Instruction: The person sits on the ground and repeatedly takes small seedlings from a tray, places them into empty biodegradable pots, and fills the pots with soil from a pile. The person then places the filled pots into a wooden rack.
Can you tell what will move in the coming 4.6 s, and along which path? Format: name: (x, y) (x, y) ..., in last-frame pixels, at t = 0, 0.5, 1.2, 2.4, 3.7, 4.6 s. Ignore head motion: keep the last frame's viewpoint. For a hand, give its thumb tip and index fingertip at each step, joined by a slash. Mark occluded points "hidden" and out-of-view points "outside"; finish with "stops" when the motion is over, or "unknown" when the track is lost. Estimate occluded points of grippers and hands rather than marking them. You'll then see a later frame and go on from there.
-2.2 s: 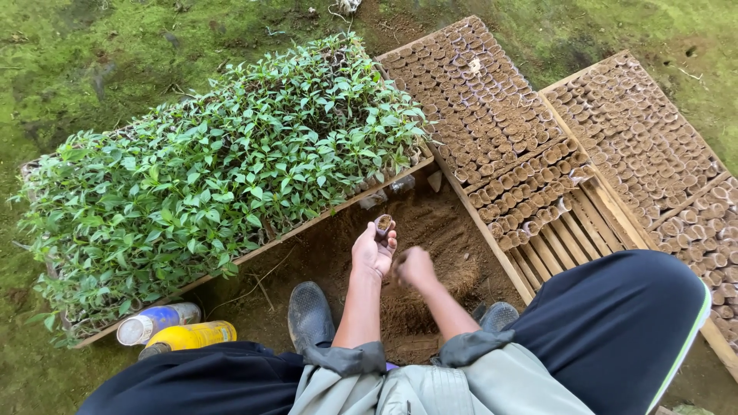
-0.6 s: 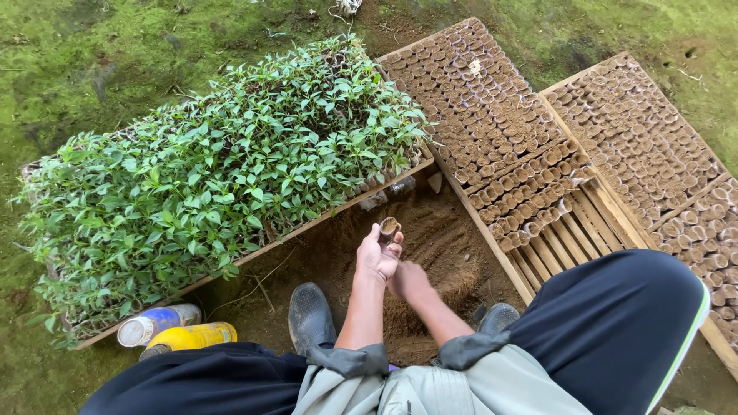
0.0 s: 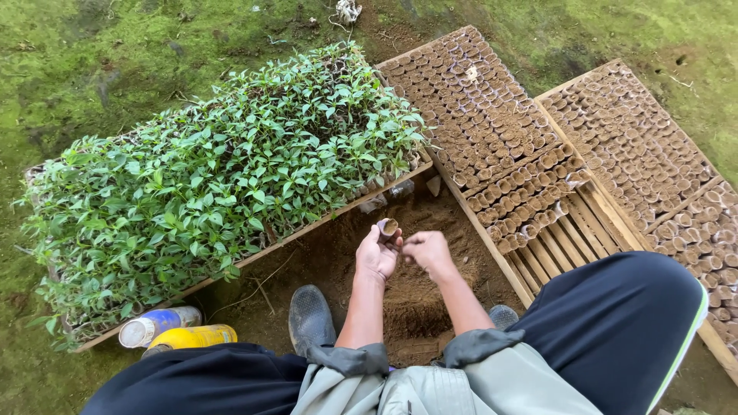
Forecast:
small soil-filled seedling pot: (387, 229) (391, 230) (395, 230) (391, 230) (413, 236) (469, 226)
left hand: (372, 227)/(387, 224) (376, 226)/(387, 221) (383, 223)/(395, 220) (374, 222)/(388, 220) (400, 224)/(415, 222) (457, 214)/(464, 220)
right hand: (405, 251)/(404, 244) (401, 226)/(398, 221) (396, 227)/(405, 222) (406, 228)/(407, 219) (416, 229)/(416, 229) (481, 219)/(481, 213)

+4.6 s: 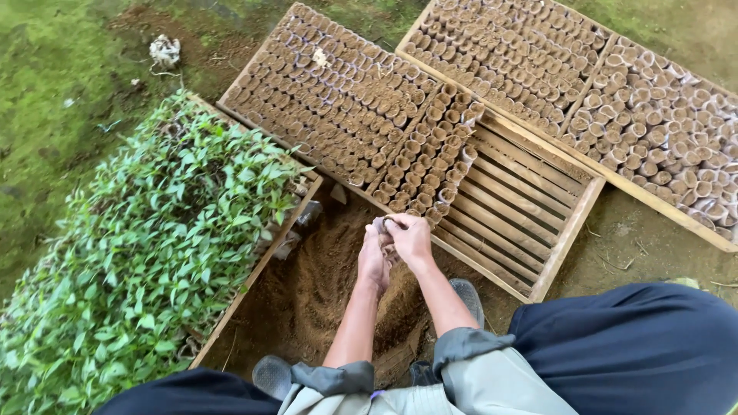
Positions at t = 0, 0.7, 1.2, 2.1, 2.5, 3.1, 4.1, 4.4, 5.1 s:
small soil-filled seedling pot: (385, 226) (485, 142) (480, 144) (481, 114) stops
small translucent seedling pot: hidden hidden hidden hidden (316, 206) (321, 248) (342, 275) (337, 269) (339, 262)
left hand: (365, 225)/(379, 222) (396, 200)/(386, 211) (391, 204)/(380, 212) (308, 261)/(312, 261) (298, 267)/(303, 266) (319, 252)/(319, 251) (332, 262)/(340, 274) (327, 263)/(331, 270) (327, 269)/(325, 268)
right hand: (386, 224)/(384, 217) (485, 138)/(483, 134) (478, 140)/(483, 133) (321, 216)/(322, 208) (321, 211)/(323, 211) (332, 253)/(331, 255) (334, 267)/(343, 274) (343, 255)/(347, 266) (342, 266)/(344, 269)

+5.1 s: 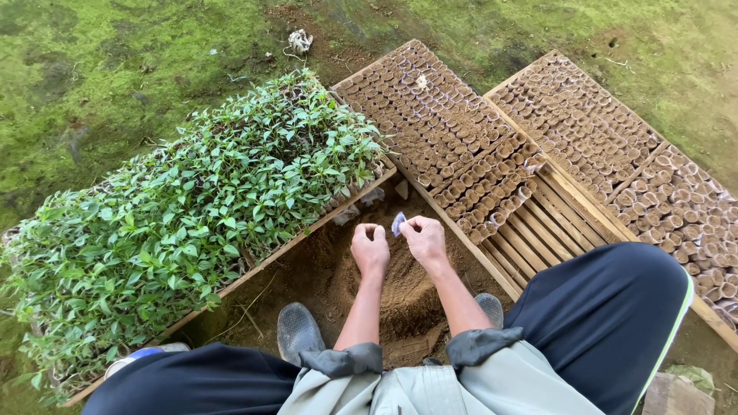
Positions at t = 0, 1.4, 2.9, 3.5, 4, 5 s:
small translucent seedling pot: (398, 224) (389, 230) (384, 229) (390, 237) stops
left hand: (382, 230)/(380, 230) (385, 233)/(387, 235) (380, 233)/(382, 235) (386, 238)/(388, 240) (388, 239)/(392, 240) (377, 232)/(381, 238)
right hand: (399, 228)/(400, 232) (392, 234)/(394, 234) (387, 237)/(392, 238) (401, 224)/(399, 227) (394, 233)/(391, 228) (394, 234)/(394, 228)

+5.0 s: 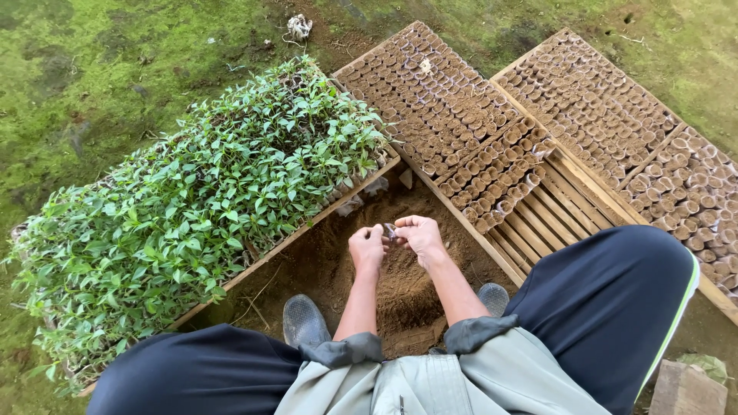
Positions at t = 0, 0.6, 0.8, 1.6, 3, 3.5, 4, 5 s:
small translucent seedling pot: (389, 233) (389, 237) (391, 236) (389, 236) (382, 238) (361, 235) (360, 235) (369, 242)
left hand: (379, 228)/(384, 235) (381, 229)/(383, 228) (383, 230)/(383, 229) (383, 231)/(382, 229) (377, 233)/(383, 235) (353, 229)/(361, 226) (347, 229)/(357, 225) (357, 234)/(362, 230)
right hand: (396, 230)/(396, 224) (390, 237)/(393, 228) (395, 229)/(394, 229) (392, 238)/(393, 233) (388, 233)/(390, 227) (373, 245)/(371, 238) (361, 279)/(357, 275) (387, 236)/(388, 235)

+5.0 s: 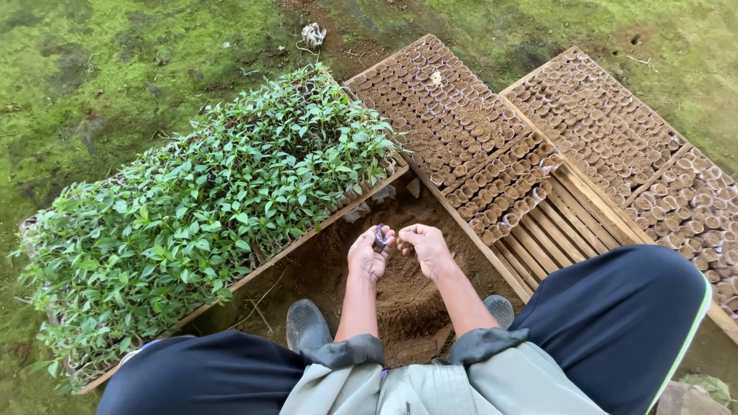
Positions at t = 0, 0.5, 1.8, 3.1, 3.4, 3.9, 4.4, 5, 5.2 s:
small translucent seedling pot: (381, 239) (386, 240) (393, 240) (388, 239) (385, 238) (364, 238) (369, 237) (388, 236) (398, 233)
left hand: (369, 230)/(374, 227) (375, 230)/(378, 227) (381, 233)/(384, 229) (384, 231)/(383, 229) (374, 231)/(379, 229) (352, 231)/(358, 228) (360, 229)/(361, 226) (384, 229)/(386, 224) (387, 227)/(392, 222)
right hand: (400, 233)/(401, 233) (400, 227)/(398, 223) (407, 232)/(400, 226) (396, 239)/(391, 228) (397, 233)/(391, 220) (374, 265)/(374, 240) (376, 288)/(379, 281) (413, 235)/(410, 230) (416, 222)/(413, 216)

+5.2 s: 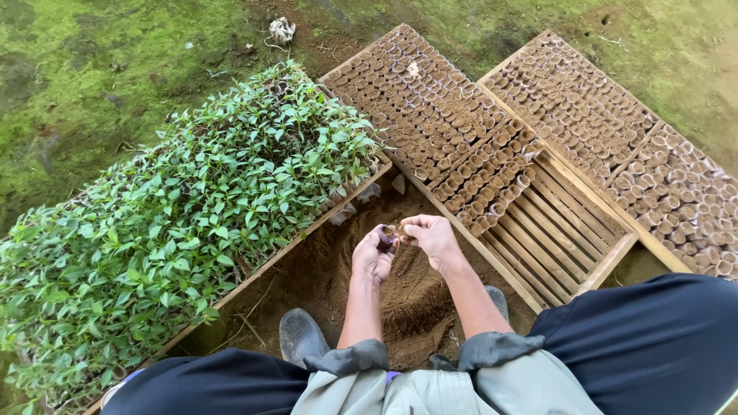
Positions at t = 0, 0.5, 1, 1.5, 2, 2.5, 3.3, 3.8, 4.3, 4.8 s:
small translucent seedling pot: (386, 236) (397, 239) (395, 237) (381, 237) (372, 237) stops
left hand: (375, 231)/(379, 226) (387, 231)/(391, 225) (387, 230)/(392, 225) (369, 234)/(374, 228) (358, 234)/(364, 226) (360, 232)/(364, 224) (366, 230)/(369, 225) (358, 233)/(366, 229) (354, 233)/(360, 232) (362, 230)/(365, 226)
right hand: (404, 227)/(401, 221) (411, 233)/(399, 228) (403, 241)/(397, 228) (404, 264)/(408, 254) (387, 285)/(385, 287) (389, 226)/(384, 219) (386, 228)/(384, 221) (388, 233)/(395, 230) (379, 287)/(383, 291) (386, 227)/(383, 221)

